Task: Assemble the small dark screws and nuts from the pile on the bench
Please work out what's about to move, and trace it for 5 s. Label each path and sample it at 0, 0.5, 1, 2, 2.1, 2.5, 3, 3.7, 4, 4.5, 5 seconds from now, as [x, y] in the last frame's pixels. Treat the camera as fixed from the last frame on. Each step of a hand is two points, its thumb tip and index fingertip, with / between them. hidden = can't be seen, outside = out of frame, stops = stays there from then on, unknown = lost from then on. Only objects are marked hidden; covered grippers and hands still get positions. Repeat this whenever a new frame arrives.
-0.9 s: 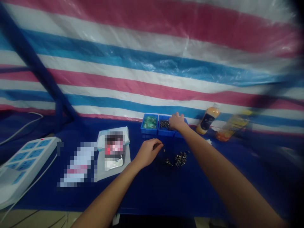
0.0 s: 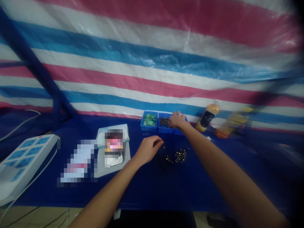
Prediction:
small black nut: hidden hidden hidden hidden hidden hidden hidden [183, 120] [175, 126] [165, 140] [166, 141]
right hand: [169, 126]/[170, 121] [170, 125]/[170, 122] [168, 128]/[166, 127] [170, 127]/[169, 126] [170, 127]/[169, 127] [168, 129]/[166, 128] [165, 124]/[165, 124] [183, 119]/[185, 118] [176, 126]/[175, 127] [166, 141]/[165, 142] [168, 141]/[166, 142]

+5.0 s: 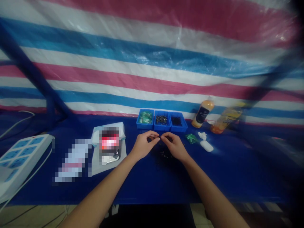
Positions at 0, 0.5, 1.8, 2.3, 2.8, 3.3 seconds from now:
small black nut: [161, 137] [171, 132] [159, 141] [161, 136] [161, 138] [164, 131]
right hand: [163, 137]/[161, 139] [170, 131]/[172, 139] [163, 143]/[159, 143] [165, 138]/[160, 136] [162, 138]/[161, 139] [164, 129]/[166, 138]

